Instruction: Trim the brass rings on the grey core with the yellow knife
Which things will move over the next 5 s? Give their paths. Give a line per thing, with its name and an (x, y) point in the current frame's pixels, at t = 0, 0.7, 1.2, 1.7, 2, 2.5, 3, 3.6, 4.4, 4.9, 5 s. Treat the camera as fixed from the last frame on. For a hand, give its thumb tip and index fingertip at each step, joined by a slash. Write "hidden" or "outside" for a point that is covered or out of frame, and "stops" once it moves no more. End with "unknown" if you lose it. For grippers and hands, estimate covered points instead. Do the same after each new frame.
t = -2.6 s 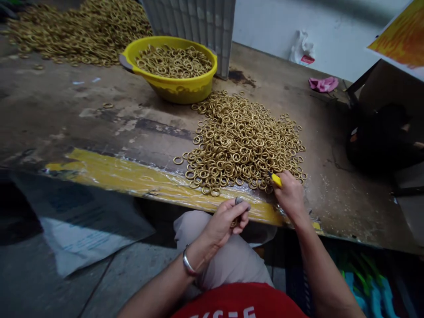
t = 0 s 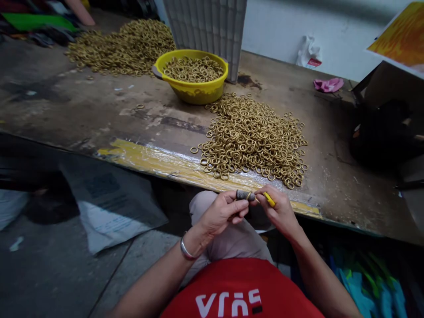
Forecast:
yellow utility knife: (269, 199) (264, 190) (264, 176) (265, 190) (261, 195) (257, 202) (268, 184) (265, 193) (259, 199) (266, 196) (265, 195)
handful of brass rings: hidden (237, 214) (230, 205) (234, 197) (233, 200) hidden hidden (228, 208) (232, 205) (231, 215) (232, 215)
brass ring: (251, 196) (255, 210) hidden hidden hidden hidden hidden hidden hidden hidden hidden
brass ring: hidden hidden hidden (250, 188) (248, 193) (247, 194) (245, 196) hidden hidden hidden hidden
left hand: (251, 204)/(254, 204) (255, 216)/(251, 221) (240, 194)/(241, 197) (247, 195)/(245, 193) (247, 197)/(245, 197) (248, 199)/(245, 202) (247, 204)/(242, 208) (244, 212)/(242, 206) (248, 204)/(242, 202) (243, 199)/(241, 201) (245, 201)/(243, 201)
right hand: (259, 196)/(255, 200) (275, 195)/(269, 194) (268, 178)/(266, 178) (252, 181)/(258, 188) (247, 188)/(255, 194) (260, 202)/(255, 202) (272, 190)/(269, 192) (250, 195)/(252, 195) (246, 201)/(247, 207) (250, 198)/(249, 199) (250, 197)/(248, 197)

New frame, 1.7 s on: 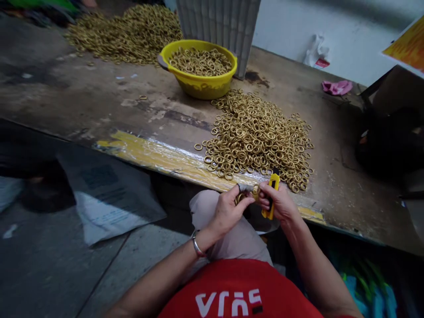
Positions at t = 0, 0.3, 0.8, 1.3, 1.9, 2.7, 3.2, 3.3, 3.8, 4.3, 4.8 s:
yellow utility knife: (272, 193) (268, 198) (262, 205) (272, 186) (272, 197) (266, 203) (272, 200) (272, 199) (267, 200) (256, 208) (285, 185)
handful of brass rings: (238, 199) (237, 201) hidden hidden (233, 210) (236, 208) (236, 218) (237, 218) (234, 212) (232, 206) (240, 211)
brass ring: (256, 191) (253, 195) (252, 197) (251, 199) hidden hidden hidden hidden hidden hidden hidden
left hand: (252, 198)/(250, 195) (251, 200)/(249, 200) (254, 202)/(250, 205) (253, 208)/(247, 211) (250, 215)/(248, 209) (254, 208)/(247, 205) (249, 203)/(246, 203) (252, 205)/(248, 204) (255, 208)/(251, 206) (246, 204)/(243, 208) (259, 213)/(251, 216)
right hand: (259, 184)/(264, 191) (254, 191)/(260, 197) (264, 205)/(259, 205) (276, 193)/(273, 195) (256, 198)/(257, 198) (252, 205)/(252, 211) (256, 201)/(254, 201) (256, 201)/(254, 200) (253, 197)/(249, 199) (263, 210)/(252, 203) (285, 186)/(281, 183)

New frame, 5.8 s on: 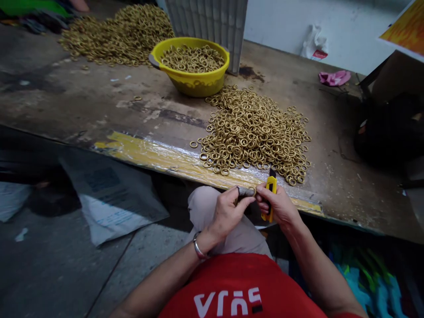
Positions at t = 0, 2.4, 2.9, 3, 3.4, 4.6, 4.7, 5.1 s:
yellow utility knife: (270, 194) (262, 170) (260, 173) (260, 172) (280, 170) (253, 200) stops
left hand: (253, 197)/(251, 199) (254, 230)/(253, 230) unknown
right hand: (258, 186)/(261, 194) (268, 172)/(264, 169) (266, 172)/(262, 170) (265, 172)/(262, 170) (274, 171)/(271, 171) (252, 198)/(246, 199) (253, 198)/(247, 199) (258, 190)/(254, 191)

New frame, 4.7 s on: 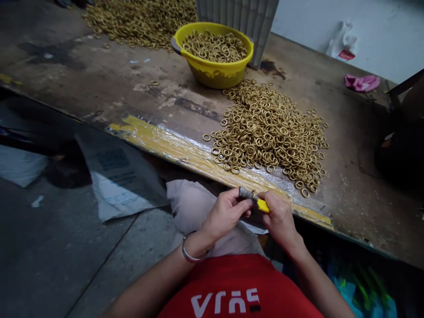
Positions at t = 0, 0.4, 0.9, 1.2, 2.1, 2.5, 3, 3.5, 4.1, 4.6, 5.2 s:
yellow utility knife: (262, 205) (261, 201) (257, 170) (272, 180) (264, 189) (268, 172) (267, 199) (256, 210) (270, 185) (251, 206) (235, 173)
handful of brass rings: hidden hidden hidden (227, 205) hidden hidden hidden hidden hidden (221, 207) (213, 214)
brass ring: (254, 193) (252, 193) (241, 199) hidden hidden hidden hidden hidden hidden hidden hidden
brass ring: hidden hidden hidden (251, 181) (250, 207) hidden hidden hidden hidden hidden hidden
left hand: (255, 201)/(252, 204) (251, 207)/(246, 215) (242, 200)/(240, 200) (239, 187)/(240, 191) (249, 214)/(247, 221) (246, 205)/(243, 203) (243, 203)/(244, 205) (247, 209)/(242, 211) (241, 214)/(239, 214) (236, 206)/(235, 208) (226, 206)/(227, 205)
right hand: (263, 202)/(257, 202) (267, 194)/(263, 194) (266, 175)/(259, 170) (259, 179)/(258, 185) (276, 193)/(270, 190) (274, 176)/(270, 173) (250, 200)/(250, 206) (259, 205)/(254, 206) (270, 187)/(264, 186) (249, 196)/(248, 197) (239, 176)/(237, 174)

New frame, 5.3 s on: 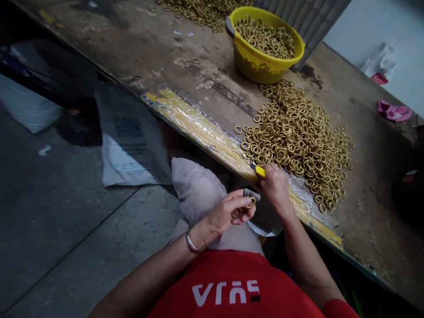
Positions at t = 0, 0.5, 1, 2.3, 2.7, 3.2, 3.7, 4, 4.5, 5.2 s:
yellow utility knife: (260, 171) (287, 196) (276, 211) (284, 201) (278, 212) (281, 195) (255, 171) (266, 177) (269, 177) (281, 205)
handful of brass rings: (240, 210) (246, 206) (253, 205) hidden (253, 207) (252, 212) (241, 213) (241, 210) (243, 213) (248, 211)
brass ring: hidden hidden hidden (269, 197) (269, 200) (271, 211) hidden hidden hidden hidden
left hand: (253, 201)/(254, 204) (264, 199)/(262, 200) (272, 208)/(263, 211) (267, 199)/(262, 199) (274, 210)/(265, 208) (273, 219)/(263, 219) (255, 202)/(255, 202) (257, 196)/(252, 202) (256, 199)/(251, 200) (264, 211)/(263, 210)
right hand: (265, 175)/(262, 174) (269, 195)/(266, 196) (280, 211)/(271, 207) (273, 201)/(267, 200) (280, 213)/(269, 201) (293, 202)/(288, 198) (262, 170)/(259, 168) (269, 178)/(262, 171) (271, 183)/(269, 184) (267, 200)/(272, 204)

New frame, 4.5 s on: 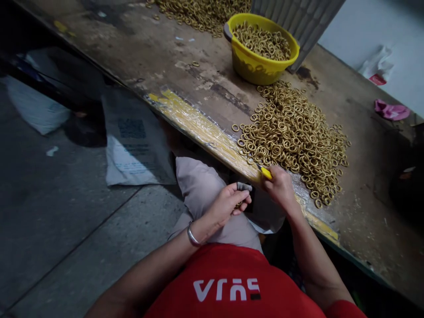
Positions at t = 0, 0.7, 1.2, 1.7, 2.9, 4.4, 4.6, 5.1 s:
yellow utility knife: (266, 172) (275, 198) (264, 205) (287, 176) (272, 203) (280, 187) (277, 200) (265, 202)
handful of brass rings: (238, 205) (244, 202) (241, 198) (248, 215) hidden hidden hidden hidden
brass ring: hidden (262, 198) (256, 193) (268, 217) hidden hidden hidden hidden
left hand: (252, 191)/(247, 193) (259, 203)/(258, 202) (255, 199)/(250, 201) (266, 221)/(261, 220) (265, 203)/(259, 204) (259, 194)/(258, 196) (263, 203)/(257, 207) (260, 206)/(255, 211)
right hand: (267, 178)/(265, 178) (262, 192)/(268, 197) (269, 208)/(263, 203) (289, 184)/(285, 181) (274, 203)/(264, 195) (262, 189)/(259, 190) (264, 198)/(258, 197) (270, 195)/(267, 195)

